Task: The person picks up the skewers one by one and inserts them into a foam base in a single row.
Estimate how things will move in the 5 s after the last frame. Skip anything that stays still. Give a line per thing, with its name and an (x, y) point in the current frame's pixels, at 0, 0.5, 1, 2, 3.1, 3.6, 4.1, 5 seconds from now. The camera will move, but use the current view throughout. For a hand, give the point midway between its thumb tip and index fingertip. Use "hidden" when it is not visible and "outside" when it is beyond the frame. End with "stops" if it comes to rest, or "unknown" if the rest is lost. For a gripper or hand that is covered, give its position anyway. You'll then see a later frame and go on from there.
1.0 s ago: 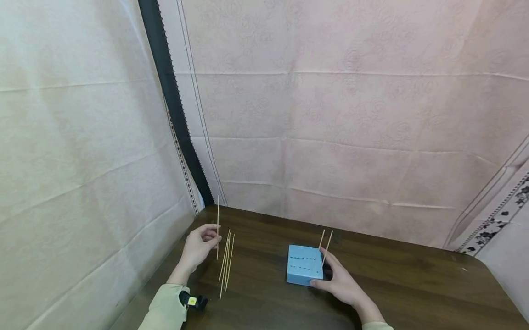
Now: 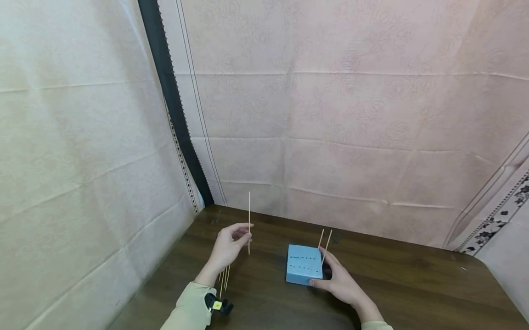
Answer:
thin bamboo skewer: (250, 224) (275, 226) (297, 229) (309, 240) (311, 249) (313, 249) (310, 246) (313, 250)
left hand: (250, 230) (277, 233) (297, 240) (309, 248) (311, 257) (311, 259) (311, 255) (312, 261)

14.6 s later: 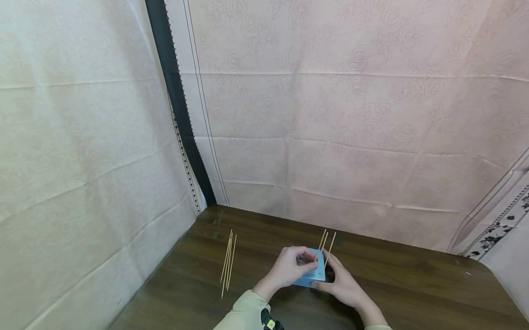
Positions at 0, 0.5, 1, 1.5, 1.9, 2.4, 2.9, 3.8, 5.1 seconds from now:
thin bamboo skewer: (226, 256) (226, 256) (226, 256) (226, 256) (226, 256) (226, 256) (226, 256) (219, 258) (212, 247)
left hand: (317, 262) (314, 264) (314, 264) (315, 264) (301, 254) (227, 248) (223, 257) (217, 257) (211, 247)

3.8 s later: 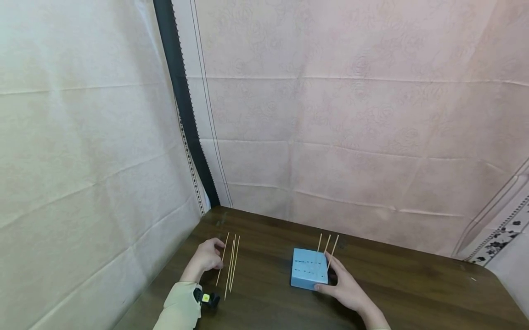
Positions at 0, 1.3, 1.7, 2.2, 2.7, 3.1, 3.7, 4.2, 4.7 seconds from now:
thin bamboo skewer: (222, 258) (215, 248) (223, 238) (256, 228) (293, 232) (305, 239) (308, 245) (310, 248) (311, 253)
left hand: (220, 257) (214, 248) (221, 241) (256, 233) (294, 239) (307, 248) (310, 252) (311, 254) (313, 259)

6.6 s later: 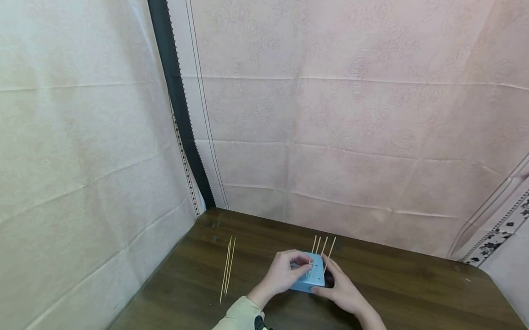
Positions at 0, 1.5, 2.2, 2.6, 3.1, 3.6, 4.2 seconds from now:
left hand: (311, 263) (286, 255) (233, 250) (225, 249) (227, 254) (228, 257) (222, 257)

